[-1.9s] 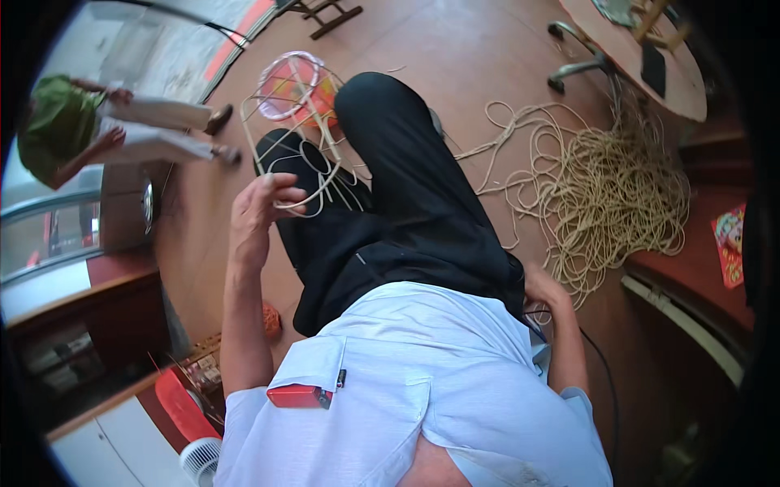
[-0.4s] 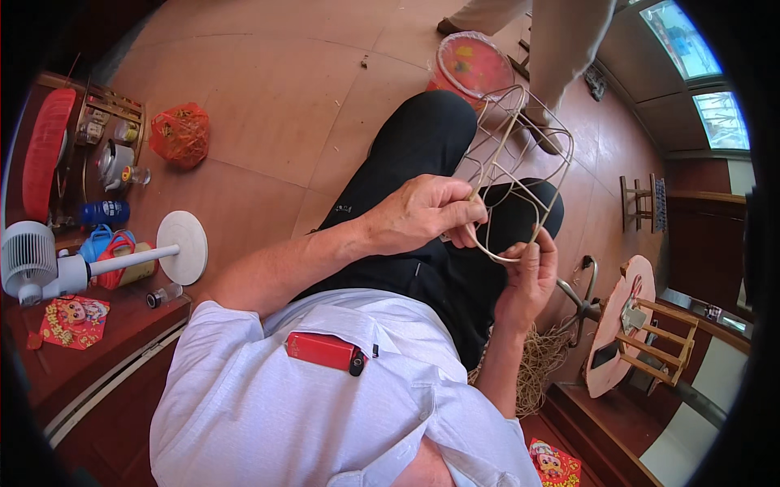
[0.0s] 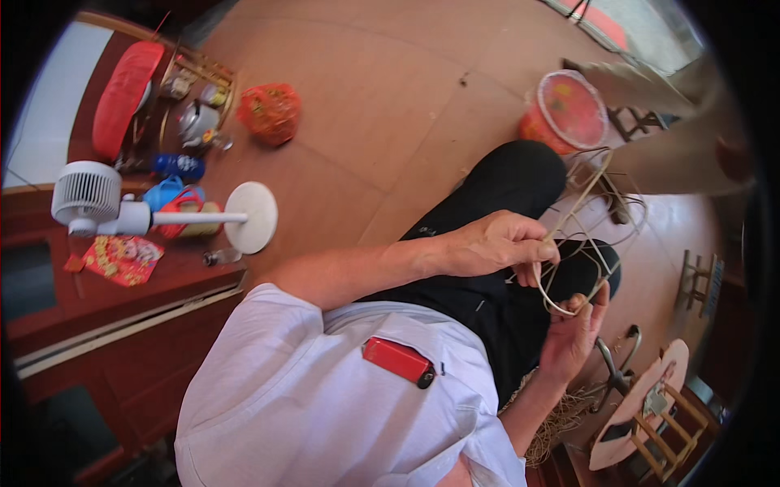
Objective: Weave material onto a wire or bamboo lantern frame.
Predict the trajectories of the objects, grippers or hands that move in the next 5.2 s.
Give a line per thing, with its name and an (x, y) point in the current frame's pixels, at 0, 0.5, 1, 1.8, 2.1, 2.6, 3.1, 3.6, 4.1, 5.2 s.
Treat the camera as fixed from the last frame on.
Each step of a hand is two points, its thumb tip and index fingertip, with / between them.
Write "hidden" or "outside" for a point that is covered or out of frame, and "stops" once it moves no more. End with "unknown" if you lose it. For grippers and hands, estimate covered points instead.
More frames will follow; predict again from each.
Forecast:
wire lantern frame: (583, 231) (576, 233) (583, 224) (595, 234) (578, 221) (573, 212) (575, 209) (576, 217) (580, 229) (580, 229)
long beige cord strand: (558, 315) (558, 315) (558, 315) (558, 315) (558, 315) (558, 307) (545, 314) (571, 327) (630, 373) (509, 199)
left hand: (549, 246)/(547, 262) (550, 276)/(536, 296) (552, 251)/(543, 276) (519, 210)/(500, 235) (501, 159)/(500, 187) (492, 156)/(486, 168) (494, 159)/(488, 175) (497, 167)/(501, 181) (534, 174)/(550, 191) (400, 104)/(394, 120)
right hand: (585, 306)/(599, 279) (577, 323)/(592, 282) (575, 317)/(601, 289) (532, 348)/(531, 344) (498, 328)/(499, 325) (510, 299)/(527, 300) (513, 308)/(522, 314) (545, 340)/(546, 336) (622, 403)/(627, 386) (632, 375)/(635, 359)

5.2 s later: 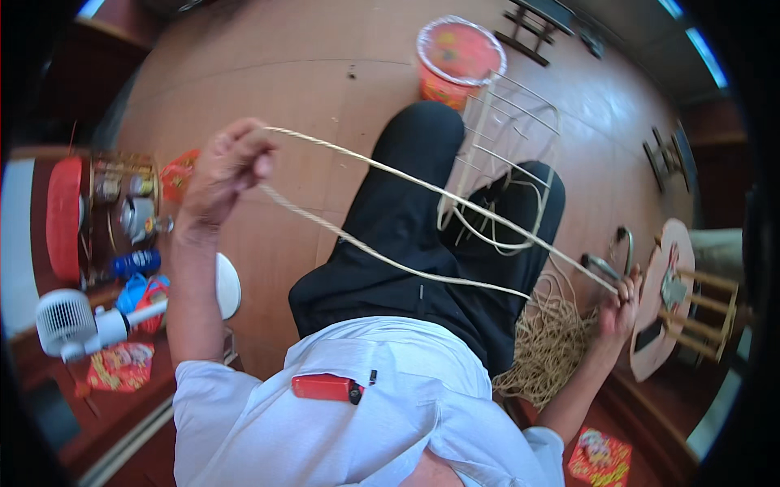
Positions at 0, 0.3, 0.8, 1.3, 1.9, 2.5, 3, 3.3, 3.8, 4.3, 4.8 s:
long beige cord strand: (390, 170) (477, 187) (403, 201) (659, 287) (623, 325) (608, 313) (540, 283) (637, 286) (644, 272) (648, 283) (689, 290)
left hand: (265, 130)/(269, 146) (197, 110)/(200, 114) (78, 87)/(80, 91) (443, 285)/(466, 226) (438, 304)/(488, 273) (203, 44)/(219, 24) (249, 81)/(261, 64) (477, 316)/(518, 263) (408, 267)/(418, 267) (448, 287)/(460, 272) (485, 271)/(494, 263)
right hand: (639, 281)/(635, 265) (633, 290)/(630, 275) (619, 299)/(614, 285) (551, 275)/(514, 262) (548, 284)/(517, 276) (583, 330)/(580, 322) (581, 296)/(567, 281) (526, 291)/(493, 284) (512, 276)/(486, 276) (479, 289)/(471, 281) (483, 295)/(486, 283)

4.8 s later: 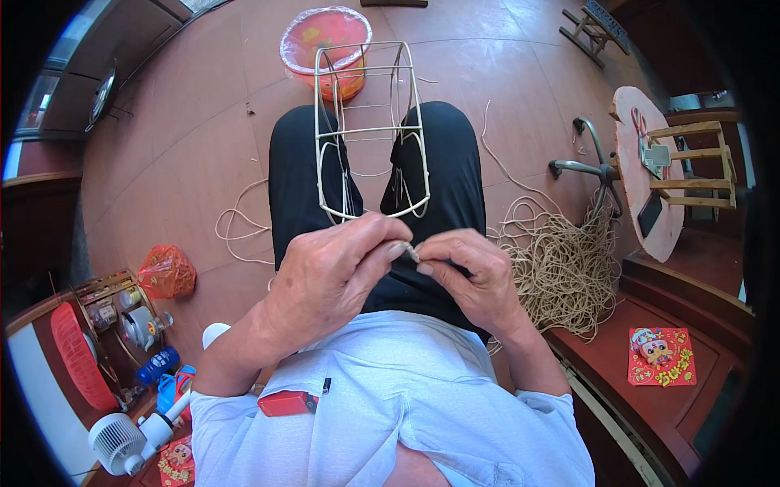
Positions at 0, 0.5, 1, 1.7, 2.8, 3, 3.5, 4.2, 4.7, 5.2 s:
long beige cord strand: (409, 251) (437, 179) (418, 181) (421, 188) (418, 187) (415, 185) (410, 203) (394, 215) (384, 206) (313, 187)
left hand: (395, 249)/(401, 236) (424, 178)/(428, 166) (394, 190)/(405, 174) (411, 194)/(430, 152) (409, 196)/(432, 157) (409, 196)/(432, 157) (396, 206)/(416, 175) (380, 233)/(386, 223) (357, 221)/(376, 209) (404, 236)/(401, 226)
right hand: (422, 268)/(418, 254) (447, 198)/(445, 186) (439, 196)/(439, 185) (438, 198)/(436, 187) (442, 186)/(419, 178) (437, 189)/(415, 180) (428, 192)/(407, 166) (409, 196)/(387, 164) (403, 188)/(382, 159) (425, 195)/(401, 162)

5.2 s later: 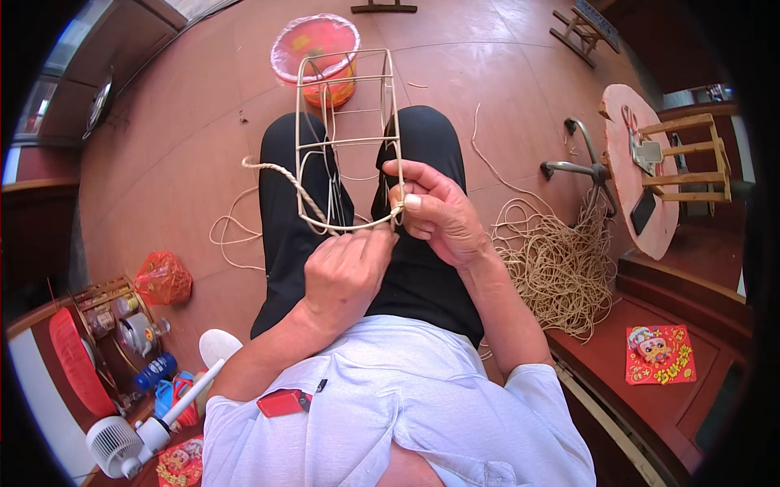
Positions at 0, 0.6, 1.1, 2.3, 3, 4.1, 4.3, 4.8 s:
long beige cord strand: (299, 192) (284, 202) (284, 189) (353, 267) (277, 279) (267, 254) stops
left hand: (389, 239)/(385, 229) (403, 218)/(417, 214) (386, 215)/(400, 209) (318, 261)/(321, 243) (188, 264)/(200, 263) (163, 292)/(169, 288) (137, 330)/(139, 329) (325, 284)/(341, 265)
right hand: (407, 199)/(385, 167) (415, 195)/(405, 165) (405, 206)/(399, 185) (415, 197)/(413, 169) (417, 196)/(415, 170) (403, 197)/(399, 160) (408, 196)/(403, 156) (408, 198)/(397, 196)

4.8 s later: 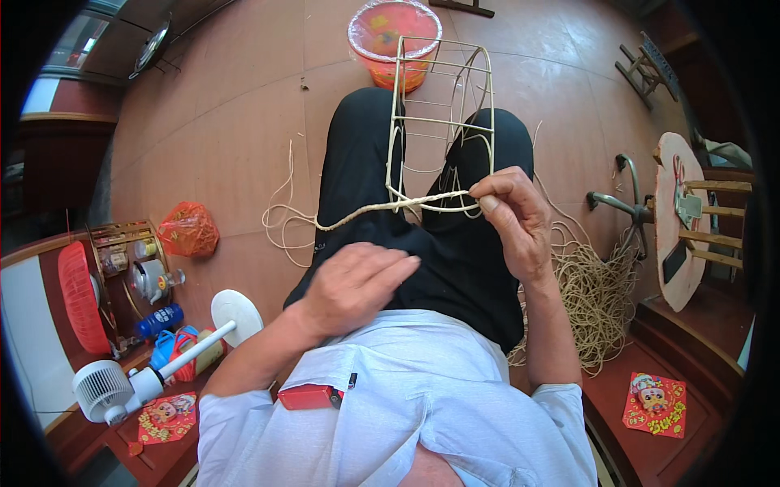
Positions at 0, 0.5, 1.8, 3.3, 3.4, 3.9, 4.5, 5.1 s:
long beige cord strand: (329, 226) (346, 214) (302, 192) (332, 219) (335, 215) (320, 183) (332, 182) (340, 171)
left hand: (380, 266)/(405, 250) (442, 219)/(462, 177) (118, 233)/(149, 224) (201, 250)/(199, 248) (235, 217)/(235, 203) (263, 223)/(264, 214) (293, 198)/(292, 178) (411, 221)/(440, 199)
right hand: (487, 198)/(477, 193) (487, 188)/(481, 180) (472, 178)/(474, 164) (478, 160)/(472, 148) (481, 161)/(474, 147) (483, 159)/(477, 148) (480, 161)/(474, 143) (479, 159)/(472, 142)

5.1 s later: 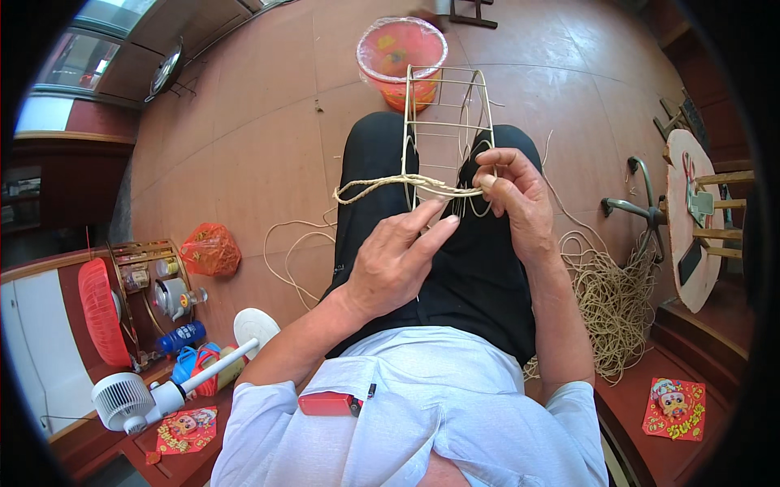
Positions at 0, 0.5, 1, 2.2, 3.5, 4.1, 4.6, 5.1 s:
long beige cord strand: (353, 195) (353, 193) (358, 187) (310, 224) (328, 215) (394, 222) (325, 210) (353, 195)
left hand: (424, 240)/(449, 218) (439, 251)/(465, 234) (452, 241)/(470, 221) (143, 241)/(162, 204) (215, 249)/(211, 247) (373, 213)/(372, 196) (164, 300)/(164, 302) (432, 257)/(456, 238)
right hand: (486, 176)/(478, 159) (486, 177)/(472, 165) (486, 175)/(471, 162) (476, 202)/(483, 189) (482, 188)/(487, 184) (485, 184)/(488, 183) (481, 181)/(478, 178) (493, 187)/(483, 179)

